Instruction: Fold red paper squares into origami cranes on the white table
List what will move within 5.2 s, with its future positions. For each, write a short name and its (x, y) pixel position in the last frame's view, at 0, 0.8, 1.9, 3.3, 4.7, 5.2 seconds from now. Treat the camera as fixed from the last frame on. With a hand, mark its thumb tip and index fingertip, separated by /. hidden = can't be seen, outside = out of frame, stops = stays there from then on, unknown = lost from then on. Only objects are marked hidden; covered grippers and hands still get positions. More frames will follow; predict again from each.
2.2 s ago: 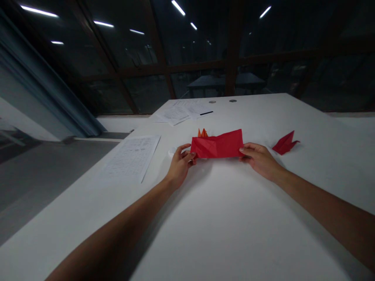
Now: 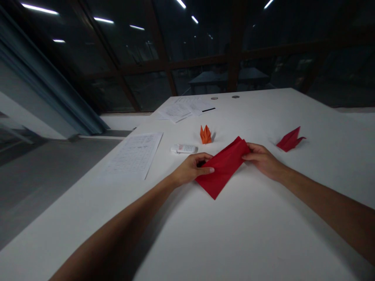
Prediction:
red origami paper sheet: (221, 167) (220, 157) (225, 156) (211, 175) (211, 163) (221, 162)
left hand: (216, 170)/(217, 163) (211, 158)/(210, 154) (214, 161)/(211, 153) (212, 157)/(210, 151) (200, 147)/(209, 145) (206, 165)/(207, 144)
right hand: (241, 158)/(238, 151) (230, 160)/(229, 155) (227, 159)/(232, 157) (227, 170)/(222, 171) (224, 173)/(225, 173) (238, 155)/(240, 147)

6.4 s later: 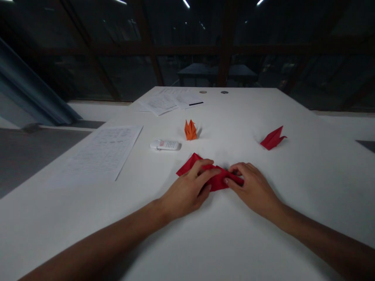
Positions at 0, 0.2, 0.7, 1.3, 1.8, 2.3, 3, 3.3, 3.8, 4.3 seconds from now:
red origami paper sheet: (211, 174) (211, 171) (206, 169) (207, 169) (216, 165) (219, 176) (218, 174) (220, 167) (224, 176) (223, 178)
left hand: (210, 186)/(220, 169) (213, 187)/(219, 187) (214, 191)/(218, 183) (215, 188)/(214, 185) (200, 164)/(199, 158) (204, 172)/(202, 164) (206, 176)/(207, 166) (216, 190)/(218, 168) (214, 185)/(216, 176) (213, 183)/(216, 175)
right hand: (229, 178)/(231, 177) (229, 181)/(224, 171) (229, 190)/(221, 186) (233, 183)/(224, 180) (240, 174)/(239, 157) (240, 176)/(231, 170) (238, 188)/(226, 183) (237, 182)/(233, 184) (232, 180)/(228, 169) (226, 180)/(221, 180)

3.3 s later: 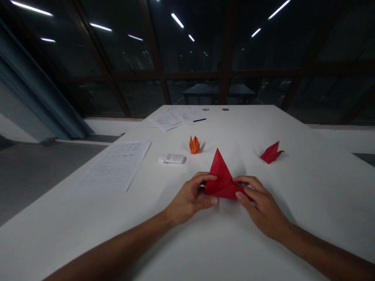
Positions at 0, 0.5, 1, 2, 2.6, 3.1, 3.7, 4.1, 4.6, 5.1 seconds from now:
red origami paper sheet: (221, 180) (226, 189) (225, 190) (225, 195) (224, 192) (223, 188) (222, 187) (222, 191) (220, 205) (218, 204)
left hand: (218, 201)/(219, 181) (216, 197)/(218, 188) (216, 195)/(218, 188) (223, 200)/(224, 191) (209, 191)/(213, 177) (204, 188)/(216, 184) (214, 189)/(209, 174) (214, 183)/(212, 176) (218, 187)/(216, 186) (215, 180)/(213, 187)
right hand: (238, 194)/(234, 197) (233, 192)/(230, 182) (227, 192)/(223, 192) (224, 196)/(224, 187) (238, 186)/(237, 188) (243, 186)/(238, 187) (238, 187)/(236, 180) (237, 186)/(237, 186) (237, 191)/(234, 185) (235, 192)/(232, 189)

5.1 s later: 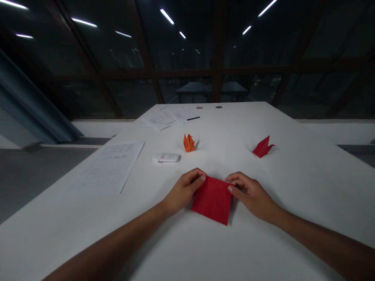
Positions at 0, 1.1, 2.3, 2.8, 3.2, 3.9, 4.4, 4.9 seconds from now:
red origami paper sheet: (213, 199) (213, 203) (212, 207) (212, 208) (211, 209) stops
left hand: (208, 176)/(207, 182) (207, 178)/(210, 176) (211, 184)/(214, 181) (211, 185)/(214, 182) (211, 186)/(215, 182) stops
right hand: (228, 186)/(226, 183) (230, 192)/(223, 190) (236, 204)/(225, 206) (234, 206)/(226, 210) (233, 209)/(225, 212) (230, 208)/(223, 210) (233, 208)/(225, 214) (226, 200)/(224, 206)

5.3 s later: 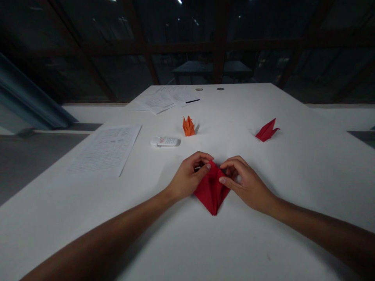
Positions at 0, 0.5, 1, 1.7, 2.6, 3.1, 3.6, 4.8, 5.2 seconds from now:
red origami paper sheet: (213, 188) (213, 185) (211, 190) (221, 186) (227, 176) (227, 176) stops
left hand: (213, 165)/(214, 161) (211, 162)/(209, 159) (213, 167)/(213, 162) (220, 176)/(218, 159) (205, 174)/(219, 161) (204, 174)/(218, 162) (203, 179)/(217, 165) (212, 185)/(220, 183) (213, 186)/(221, 182)
right hand: (221, 179)/(220, 171) (234, 184)/(222, 181) (228, 189)/(219, 188) (223, 174)/(222, 166) (231, 169)/(229, 161) (231, 168)/(229, 161) (231, 169)/(229, 162) (229, 172)/(225, 166) (226, 177)/(223, 165)

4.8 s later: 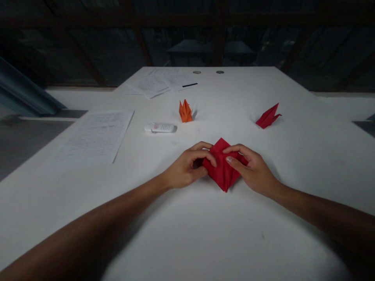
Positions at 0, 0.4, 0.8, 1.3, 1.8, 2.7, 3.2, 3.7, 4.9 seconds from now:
red origami paper sheet: (224, 165) (223, 165) (223, 164) (223, 163) (223, 164) (218, 159) (217, 163) (212, 162) (214, 184)
left hand: (210, 171)/(217, 169) (210, 172)/(219, 168) (210, 176)/(220, 175) (208, 175)/(218, 177) (218, 173)/(222, 165) (214, 157)/(209, 137) (219, 163)/(204, 137) (211, 151)/(201, 135) (217, 172)/(214, 160)
right hand: (227, 158)/(223, 153) (224, 163)/(221, 152) (225, 161)/(223, 152) (226, 161)/(222, 151) (225, 161)/(224, 148) (221, 168)/(218, 154) (215, 178)/(211, 169) (214, 178)/(210, 161) (222, 170)/(223, 169)

